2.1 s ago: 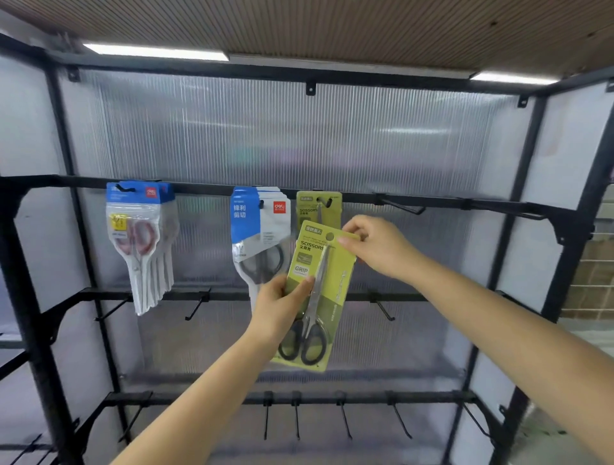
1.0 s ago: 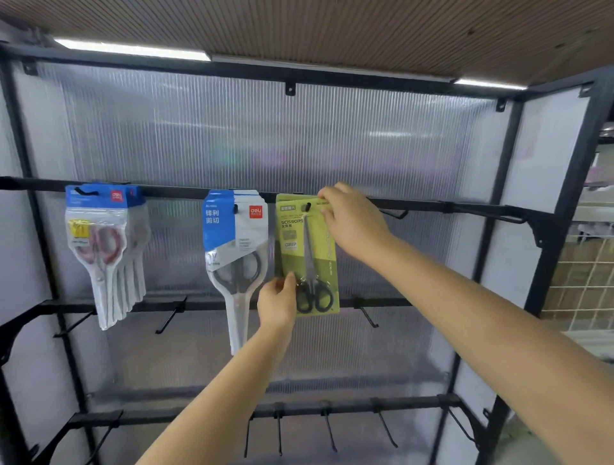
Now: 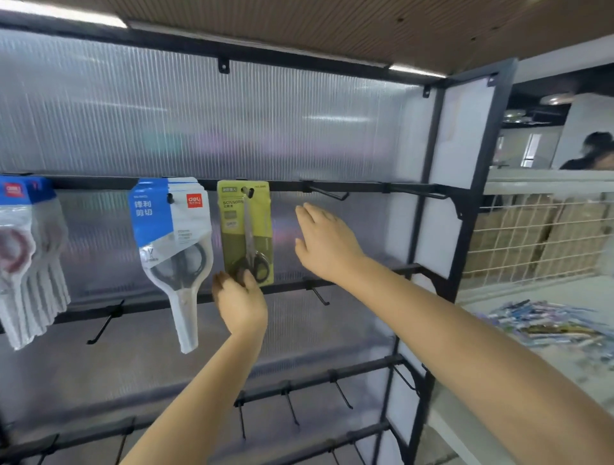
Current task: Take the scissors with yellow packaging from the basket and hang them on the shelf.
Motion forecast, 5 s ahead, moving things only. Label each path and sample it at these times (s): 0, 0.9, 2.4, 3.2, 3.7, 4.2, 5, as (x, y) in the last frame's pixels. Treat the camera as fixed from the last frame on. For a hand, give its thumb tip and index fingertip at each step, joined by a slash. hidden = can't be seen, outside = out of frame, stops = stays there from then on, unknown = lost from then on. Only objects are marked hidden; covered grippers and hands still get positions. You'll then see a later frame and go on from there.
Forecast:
scissors in yellow packaging: hidden hidden outside outside outside (482, 424) (269, 277)
scissors in yellow packaging: hidden hidden outside outside outside (369, 373) (174, 298)
left hand: (243, 272)/(225, 275) outside outside outside outside (364, 352)/(367, 360) (161, 274)/(168, 275)
right hand: (298, 235)/(298, 202) outside outside outside outside (471, 366)/(462, 369) (284, 235)/(282, 250)

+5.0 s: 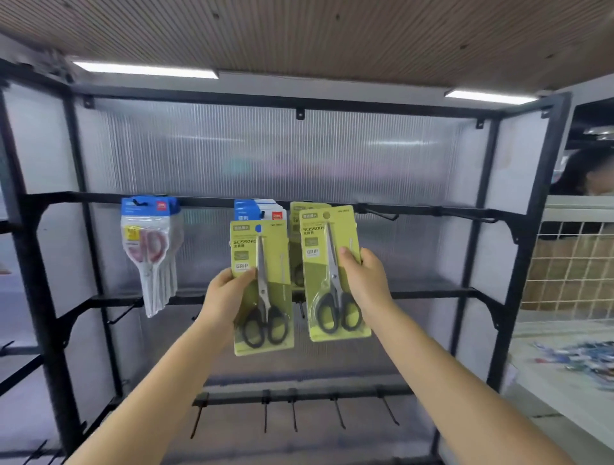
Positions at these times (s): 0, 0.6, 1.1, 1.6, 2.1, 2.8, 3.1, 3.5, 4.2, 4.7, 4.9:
scissors in yellow packaging: (333, 272) (320, 258) (318, 247) (309, 230) (309, 230) hidden hidden hidden hidden hidden hidden
scissors in yellow packaging: (261, 286) (263, 284) (280, 293) (307, 298) (329, 278) (319, 259) (316, 246) (309, 245) stops
left hand: (254, 267)/(258, 269) (256, 267)/(262, 267) (275, 277)/(280, 278) (303, 281)/(306, 282) (323, 294)/(327, 287) (303, 273)/(305, 278) (301, 263)/(302, 267) (296, 256)/(285, 262) (332, 306)/(309, 288) (497, 411)/(479, 385) outside
right hand: (343, 245)/(340, 257) (330, 239)/(335, 256) (326, 234)/(334, 246) (329, 229)/(331, 235) (330, 231)/(333, 230) (322, 209)/(324, 205) (324, 218)/(322, 195) (318, 225)/(321, 194) (359, 262)/(361, 234) (539, 406)/(542, 371) outside

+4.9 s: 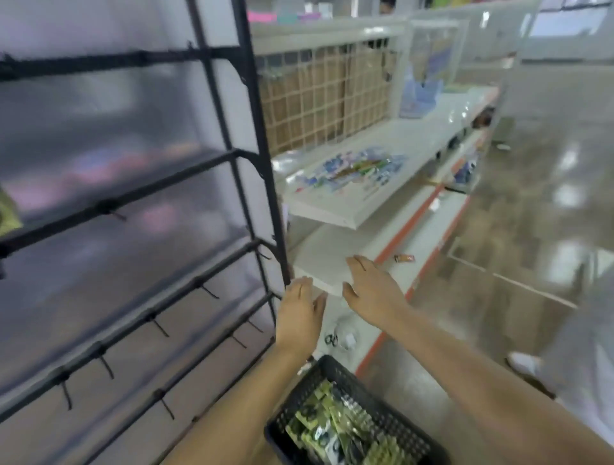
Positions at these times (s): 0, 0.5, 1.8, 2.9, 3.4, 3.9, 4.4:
scissors in yellow packaging: hidden hidden (352, 430) (356, 430) (351, 426) (361, 395) (322, 272)
scissors in yellow packaging: hidden (360, 394) (350, 413) (333, 403) (321, 407) (318, 393) (261, 273)
left hand: (322, 291)/(312, 279) (355, 450)/(344, 452) (345, 411)/(348, 399) (334, 406)/(327, 395) (320, 401)/(318, 401) (316, 384)/(318, 383) (255, 263)/(257, 269)
right hand: (345, 280)/(347, 255) outside/(400, 464) (359, 433)/(369, 424) (353, 442)/(361, 417) (346, 434)/(354, 423) (356, 381)/(361, 385) (317, 253)/(319, 268)

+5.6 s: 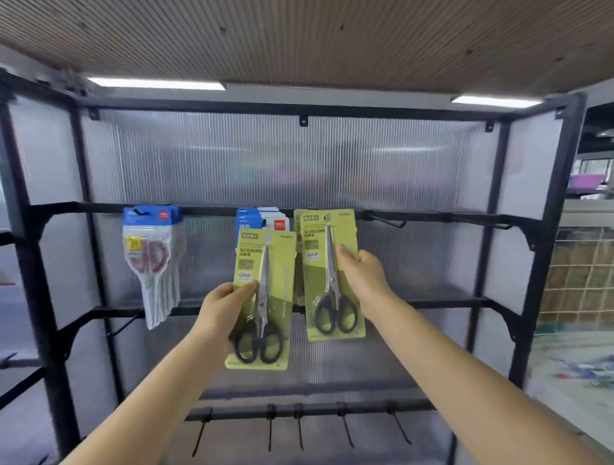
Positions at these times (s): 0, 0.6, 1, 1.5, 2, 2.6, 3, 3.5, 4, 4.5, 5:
scissors in yellow packaging: (331, 274) (324, 263) (320, 256) (315, 238) (315, 238) hidden hidden hidden hidden hidden hidden
scissors in yellow packaging: (263, 298) (274, 304) (274, 301) (298, 310) (317, 277) (319, 268) (313, 256) stops
left hand: (257, 282)/(258, 290) (271, 284)/(273, 287) (271, 283)/(271, 290) (294, 292)/(294, 300) (304, 296)/(302, 303) (302, 278)/(306, 287) (301, 270)/(302, 277) (303, 269)/(291, 277) (315, 306)/(297, 298) (489, 443)/(474, 416) outside
right hand: (341, 242)/(340, 257) (331, 241)/(339, 258) (326, 239)/(342, 250) (324, 253)/(327, 245) (330, 225)/(329, 223) (329, 219)/(331, 212) (327, 232)/(330, 203) (325, 238)/(329, 204) (368, 279)/(371, 250) (533, 436)/(536, 400) outside

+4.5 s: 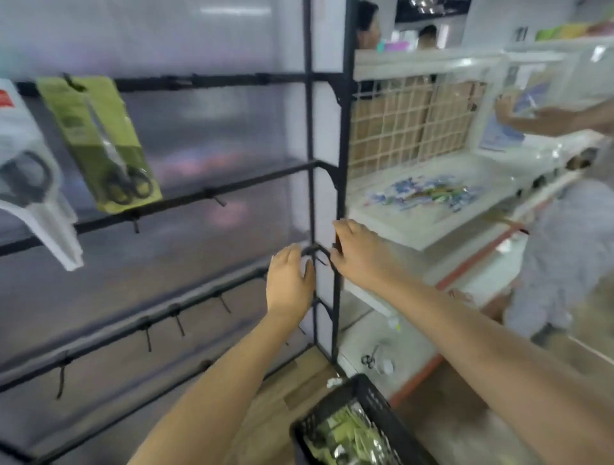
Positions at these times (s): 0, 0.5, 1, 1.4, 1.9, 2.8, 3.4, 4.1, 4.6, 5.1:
scissors in yellow packaging: hidden hidden (376, 453) (376, 453) (374, 454) (364, 462) (375, 393) (258, 200) (131, 166) (96, 147)
scissors in yellow packaging: hidden hidden (369, 464) (369, 464) (366, 459) (351, 436) (347, 380) (200, 201) (37, 214) (8, 207)
left hand: (306, 262)/(298, 249) (369, 408)/(368, 397) outside (364, 457)/(356, 450) (363, 445)/(359, 440) (347, 432)/(350, 434) (336, 370)/(344, 372) (193, 180)/(207, 187) (24, 183)/(43, 189) outside/(14, 182)
right hand: (332, 245)/(335, 221) (411, 412)/(415, 395) outside outside (367, 464)/(385, 447) (374, 454)/(371, 458) (378, 376)/(377, 379) (261, 176)/(256, 180) (139, 129)/(146, 144) (108, 109)/(117, 125)

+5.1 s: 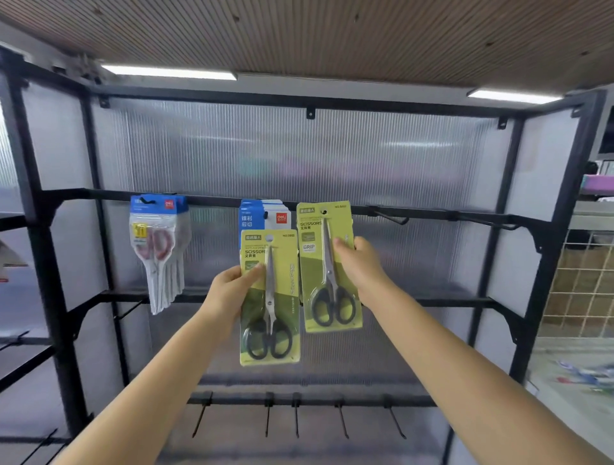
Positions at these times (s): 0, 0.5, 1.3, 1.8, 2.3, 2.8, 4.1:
scissors in yellow packaging: (329, 266) (326, 256) (317, 233) (317, 233) (317, 233) hidden hidden
scissors in yellow packaging: (270, 296) (283, 296) (297, 303) (329, 297) (327, 266) (322, 260) (320, 255)
left hand: (263, 265)/(269, 272) (278, 266)/(284, 273) (294, 273)/(299, 279) (320, 287)/(320, 292) (309, 277)/(307, 286) (305, 268)/(303, 275) (357, 314)/(341, 296)
right hand: (339, 236)/(338, 245) (333, 239)/(339, 249) (338, 222)/(338, 228) (335, 245)/(335, 248) (333, 208)/(336, 210) (329, 212)/(332, 205) (415, 299)/(421, 269)

